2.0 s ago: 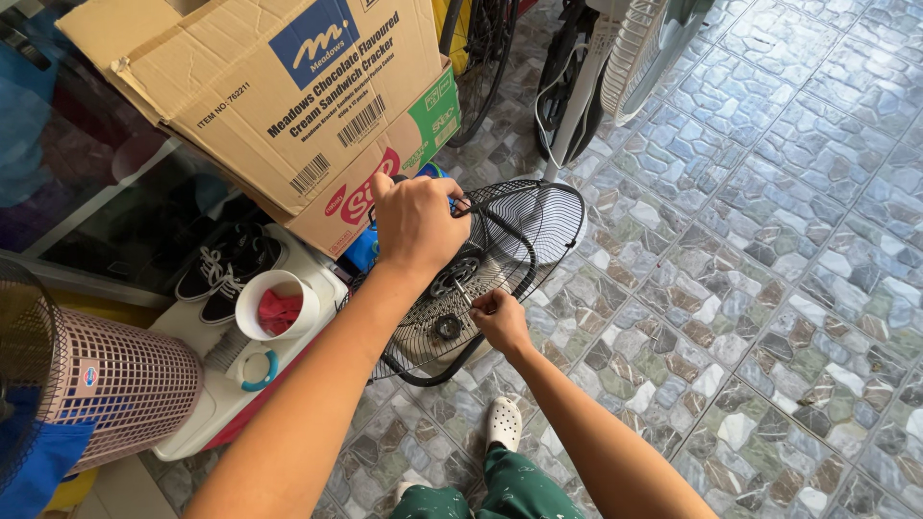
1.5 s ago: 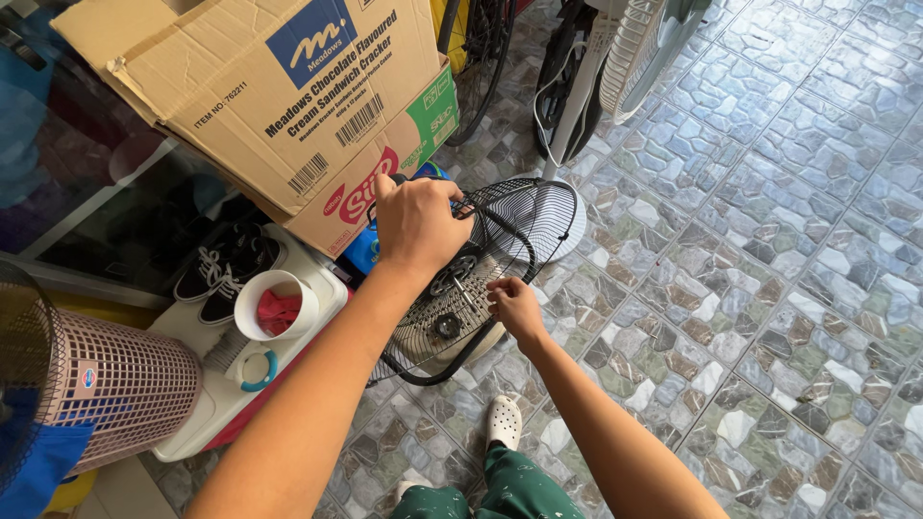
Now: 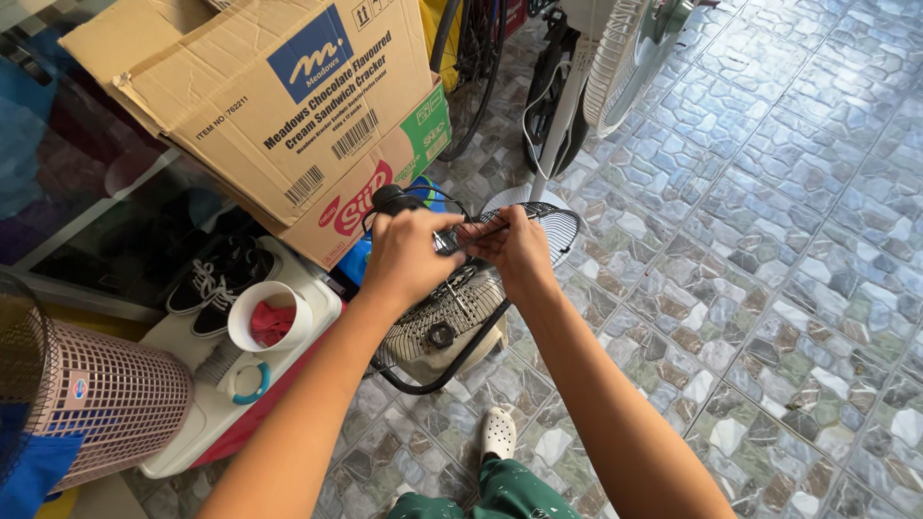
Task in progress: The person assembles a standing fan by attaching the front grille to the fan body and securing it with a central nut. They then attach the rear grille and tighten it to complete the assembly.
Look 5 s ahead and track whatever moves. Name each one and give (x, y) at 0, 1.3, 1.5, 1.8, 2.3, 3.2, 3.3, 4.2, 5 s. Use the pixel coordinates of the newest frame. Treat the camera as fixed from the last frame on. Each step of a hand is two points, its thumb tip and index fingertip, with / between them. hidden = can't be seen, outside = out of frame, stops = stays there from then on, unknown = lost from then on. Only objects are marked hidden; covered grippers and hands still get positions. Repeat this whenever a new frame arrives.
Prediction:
black wire fan grille: (464, 270) (451, 278) (451, 279) (449, 277) (446, 268) (445, 267) (445, 266) (433, 268) (432, 272)
black fan body with motor and tubular base: (440, 252) (430, 263) (430, 264) (429, 262) (432, 259) (428, 258) (428, 257) (418, 255) (425, 264)
left hand: (463, 258)/(461, 219) (400, 251)/(418, 218) (403, 249)/(418, 216) (413, 247)/(417, 216) (413, 246)/(414, 215) (410, 252)/(412, 218) (410, 253)/(411, 217) (414, 269)/(401, 220) (408, 355)/(394, 371)
right hand: (507, 209)/(487, 222) (495, 195)/(474, 208) (490, 196)/(471, 206) (486, 215)/(470, 213) (474, 308)/(473, 301) (456, 286)/(463, 266) (450, 283)/(457, 260) (446, 303)/(456, 254) (459, 309)/(452, 267)

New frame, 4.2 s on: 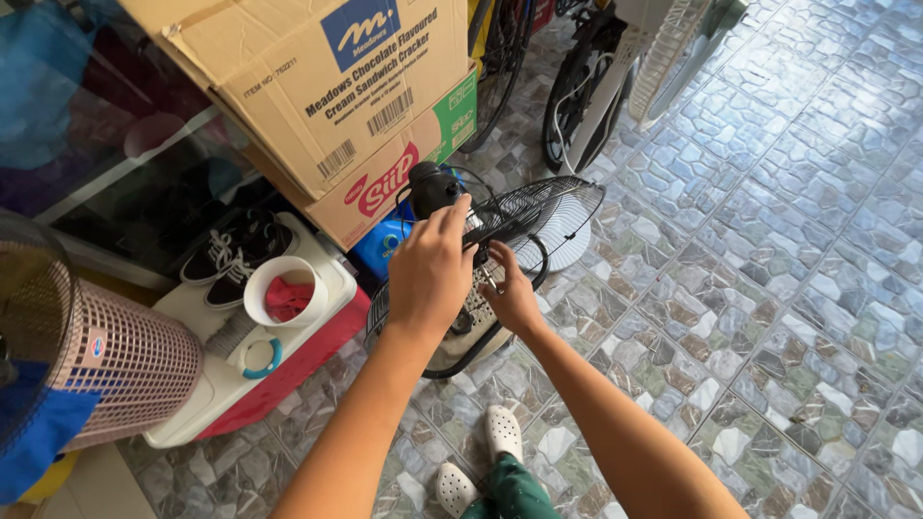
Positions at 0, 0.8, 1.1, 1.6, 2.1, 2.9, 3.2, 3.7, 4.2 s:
black wire fan grille: (479, 252) (465, 259) (461, 240) (464, 244) (468, 241) (463, 232) (465, 236) (456, 219) (456, 221)
left hand: (470, 249)/(463, 198) (431, 341)/(412, 357) (428, 321)/(419, 309) (413, 314)/(412, 301) (407, 311)/(407, 300) (414, 304)/(414, 290) (418, 304)/(417, 291) stops
right hand: (481, 290)/(495, 241) (494, 298)/(490, 255) (509, 264)/(488, 238) (505, 258)/(491, 240) (507, 261)/(497, 247) (500, 260)/(495, 240) (481, 278)/(490, 248) (486, 282)/(496, 270) (480, 277)/(486, 263)

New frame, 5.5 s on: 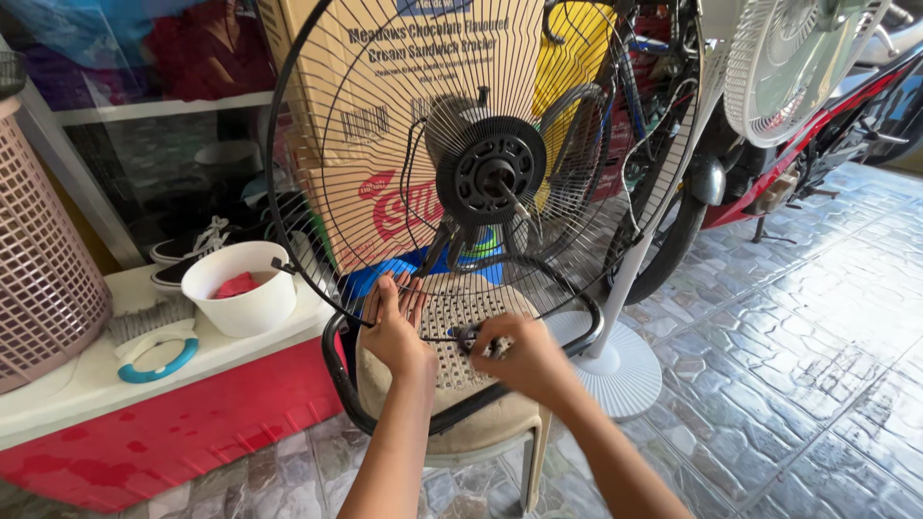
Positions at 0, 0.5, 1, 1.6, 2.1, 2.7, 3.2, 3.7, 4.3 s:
black plastic lock nut: (473, 340) (533, 251) (507, 217) (500, 187) (497, 180) (498, 183) (501, 188) stops
right hand: (474, 360)/(476, 348) (513, 273)/(560, 235) (494, 243)/(533, 196) (486, 217)/(513, 159) (487, 219)/(503, 159) (480, 206)/(491, 170) (473, 212)/(502, 160) (506, 198)/(506, 169) (472, 219)/(513, 159)

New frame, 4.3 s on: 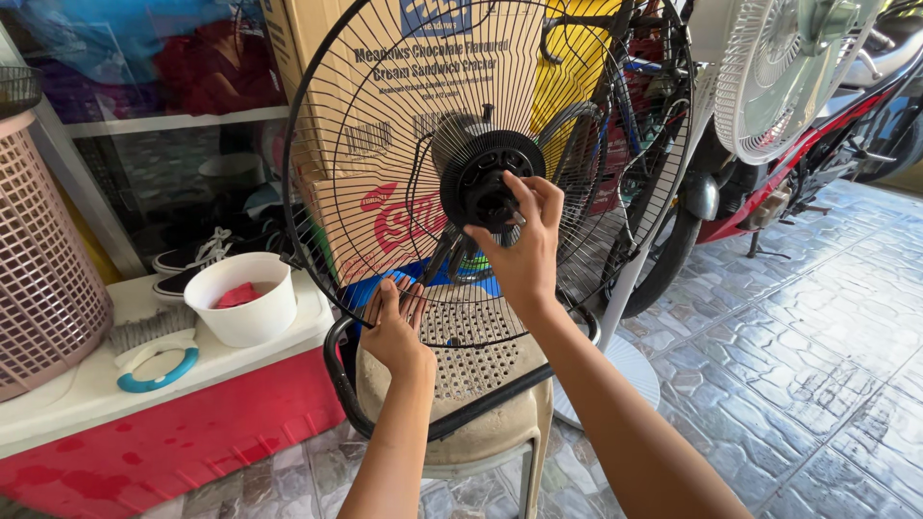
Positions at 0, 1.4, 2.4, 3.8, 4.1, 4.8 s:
right hand: (469, 230)/(508, 172) (487, 222)/(509, 168) (493, 221)/(502, 164) (480, 243)/(535, 190) (479, 247)/(526, 195) (480, 247)/(529, 181)

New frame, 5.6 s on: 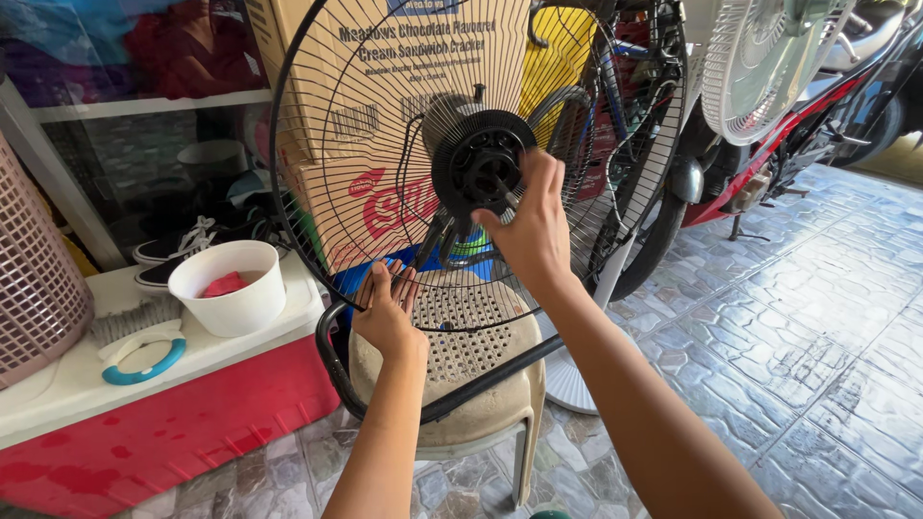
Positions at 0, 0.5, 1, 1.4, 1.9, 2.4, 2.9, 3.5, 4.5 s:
right hand: (470, 211)/(522, 158) (472, 213)/(522, 158) (478, 205)/(520, 157) (473, 198)/(530, 188) (474, 198)/(524, 193) (470, 198)/(530, 169) (478, 183)/(528, 188) (467, 194)/(531, 162) (467, 182)/(527, 175)

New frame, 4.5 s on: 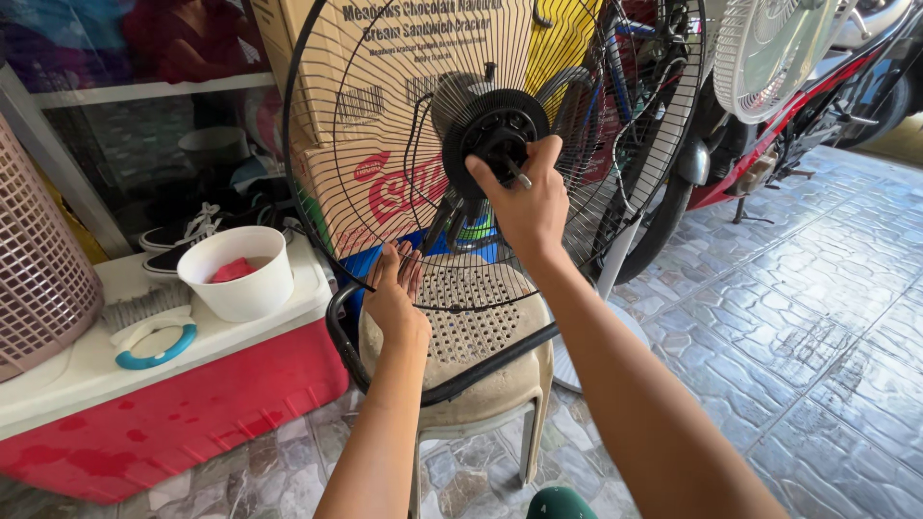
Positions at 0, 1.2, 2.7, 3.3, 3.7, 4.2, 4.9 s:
right hand: (469, 163)/(529, 155) (473, 160)/(530, 166) (480, 185)/(531, 139) (468, 171)/(531, 140) (476, 166)/(531, 149) (478, 168)/(507, 161) (578, 186)/(568, 203)

